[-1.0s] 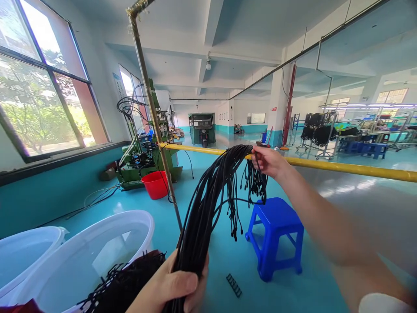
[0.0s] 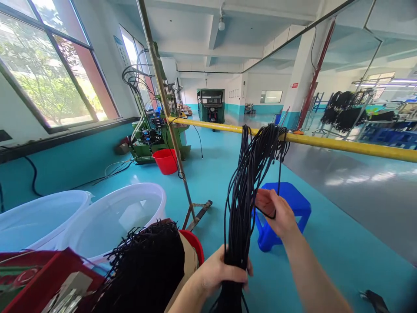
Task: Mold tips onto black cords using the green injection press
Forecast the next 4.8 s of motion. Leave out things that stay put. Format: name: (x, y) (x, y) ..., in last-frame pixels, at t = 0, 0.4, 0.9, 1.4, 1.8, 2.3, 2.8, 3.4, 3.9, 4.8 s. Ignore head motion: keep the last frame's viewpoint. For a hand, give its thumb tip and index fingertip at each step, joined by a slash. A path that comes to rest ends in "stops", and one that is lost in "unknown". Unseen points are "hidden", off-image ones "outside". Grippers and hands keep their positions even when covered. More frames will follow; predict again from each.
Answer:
bundle of black cords: (243, 200) (241, 202) (253, 185) (247, 197) (255, 192) (256, 187) (257, 191) (254, 186) (250, 184) (251, 180)
single black cord: hidden hidden hidden (281, 192) (300, 197) (320, 202) (303, 206) (291, 209) (301, 193) (342, 194)
left hand: (247, 280)/(248, 273) (251, 249)/(238, 216) (249, 210)/(247, 195) (250, 203)/(247, 193) (269, 205)/(264, 201) (272, 200)/(264, 213) (272, 194)/(265, 206) (266, 192)/(263, 201) (256, 200)/(261, 197) (260, 195)/(253, 201)
right hand: (267, 191)/(256, 189) (246, 157)/(239, 158) (265, 162)/(259, 165) (232, 274)/(231, 264) (265, 224)/(260, 221) (283, 243)/(277, 225) unknown

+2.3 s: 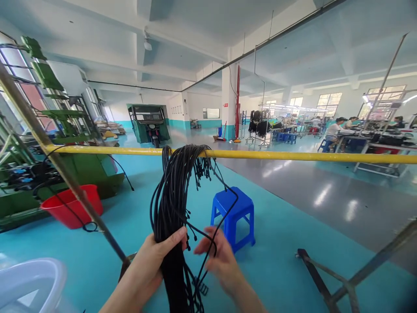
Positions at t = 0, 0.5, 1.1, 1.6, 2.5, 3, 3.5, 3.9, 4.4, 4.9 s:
bundle of black cords: (171, 217) (169, 223) (171, 216) (164, 216) (172, 207) (169, 214) (169, 214) (170, 210) (171, 205) (167, 212)
single black cord: (228, 211) (226, 215) (225, 218) (222, 204) (247, 194) (232, 213) (264, 232) (229, 190) (191, 191) hidden
left hand: (188, 227)/(184, 244) (184, 222)/(182, 237) (183, 219)/(184, 229) (171, 233)/(178, 227) (183, 222)/(175, 233) (183, 227)/(184, 231) (186, 225)/(183, 225) (186, 221)/(188, 226) (184, 213)/(186, 218) (189, 222)/(184, 218)

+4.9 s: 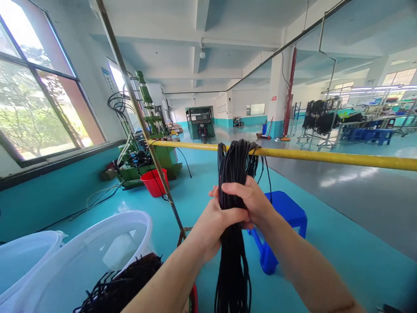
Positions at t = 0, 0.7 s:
left hand: (252, 220)/(246, 214) (244, 196)/(237, 193)
right hand: (224, 183)/(221, 188) (220, 162)/(222, 163)

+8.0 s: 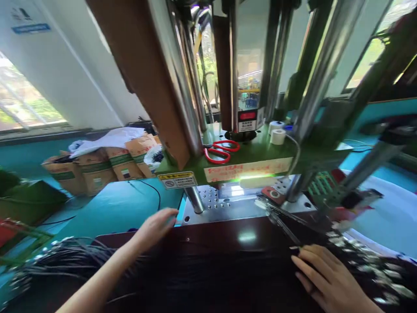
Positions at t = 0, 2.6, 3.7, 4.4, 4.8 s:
black cords with metal connectors: (241, 270) (242, 272) (304, 249) (292, 239) (303, 245)
left hand: (173, 221)/(178, 213) (127, 266)/(126, 253) (280, 256)/(283, 237) (289, 255)/(282, 238) (295, 256)/(295, 245)
right hand: (303, 270)/(289, 261) (352, 271)/(344, 255) (338, 290)/(326, 276) outside outside/(326, 294)

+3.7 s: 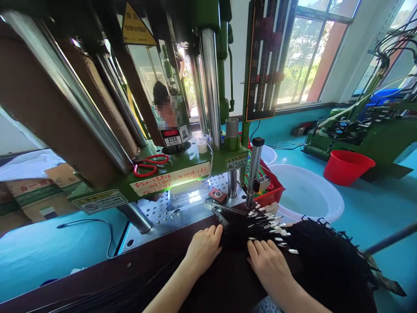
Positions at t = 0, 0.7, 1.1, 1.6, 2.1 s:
black cords with metal connectors: (238, 233) (229, 228) (231, 230) (231, 231) (234, 244)
notched metal fixture bar: hidden (235, 275) (226, 276) (211, 289) hidden
left hand: (219, 246)/(222, 229) (224, 242)/(220, 229) (223, 240)/(224, 231) (212, 235)/(211, 240) (222, 259)/(225, 253)
right hand: (256, 256)/(249, 248) (273, 264)/(271, 270) (255, 270)/(240, 261) (221, 271)/(209, 258) (265, 223)/(248, 211)

